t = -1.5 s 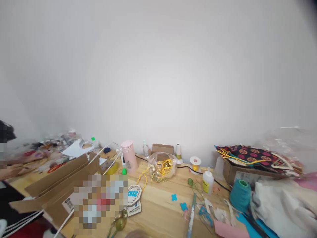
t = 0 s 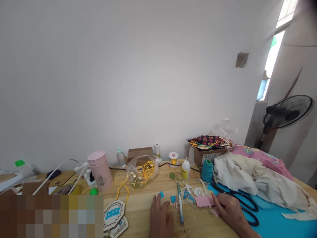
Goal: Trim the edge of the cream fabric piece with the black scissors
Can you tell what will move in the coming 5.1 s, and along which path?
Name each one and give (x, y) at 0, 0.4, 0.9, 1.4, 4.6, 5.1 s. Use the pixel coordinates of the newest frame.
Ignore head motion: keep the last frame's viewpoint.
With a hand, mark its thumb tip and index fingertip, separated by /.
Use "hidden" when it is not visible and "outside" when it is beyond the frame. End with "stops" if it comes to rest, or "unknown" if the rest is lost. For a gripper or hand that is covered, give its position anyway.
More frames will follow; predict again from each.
blue and white pen: (180, 204) (180, 204) (184, 200) (172, 187) hidden (163, 200)
pink paper strip: (204, 201) (206, 195) (215, 190) stops
left hand: (167, 210)/(168, 203) (176, 201)/(178, 205) (182, 209)/(179, 205) (169, 201)/(171, 206) unknown
right hand: (213, 195)/(219, 209) (214, 194)/(220, 210) (200, 213)/(197, 217) (184, 224)/(175, 207) (192, 226)/(184, 215) (195, 232)/(187, 218)

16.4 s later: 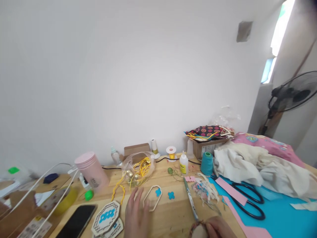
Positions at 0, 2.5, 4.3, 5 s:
black scissors: (240, 194) (253, 204) (184, 225) (180, 224)
left hand: (151, 200)/(146, 190) (166, 235)/(178, 236) (157, 236)/(152, 234) outside/(158, 235)

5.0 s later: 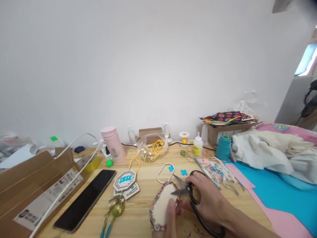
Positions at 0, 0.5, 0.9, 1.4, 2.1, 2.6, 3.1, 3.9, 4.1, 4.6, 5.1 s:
cream fabric piece with patterned edge: (163, 206) (164, 202) (164, 203) (163, 203) (165, 201) (163, 201) (165, 199) (163, 199) (163, 199) (161, 202) (163, 203)
left hand: (171, 199)/(170, 197) (170, 195)/(165, 190) (173, 197)/(167, 191) (171, 196)/(164, 190) (172, 196)/(164, 185) (170, 199)/(162, 185) (172, 195)/(161, 182) (171, 196)/(161, 183) (170, 196)/(161, 183) (169, 197)/(160, 185) (171, 200)/(163, 187)

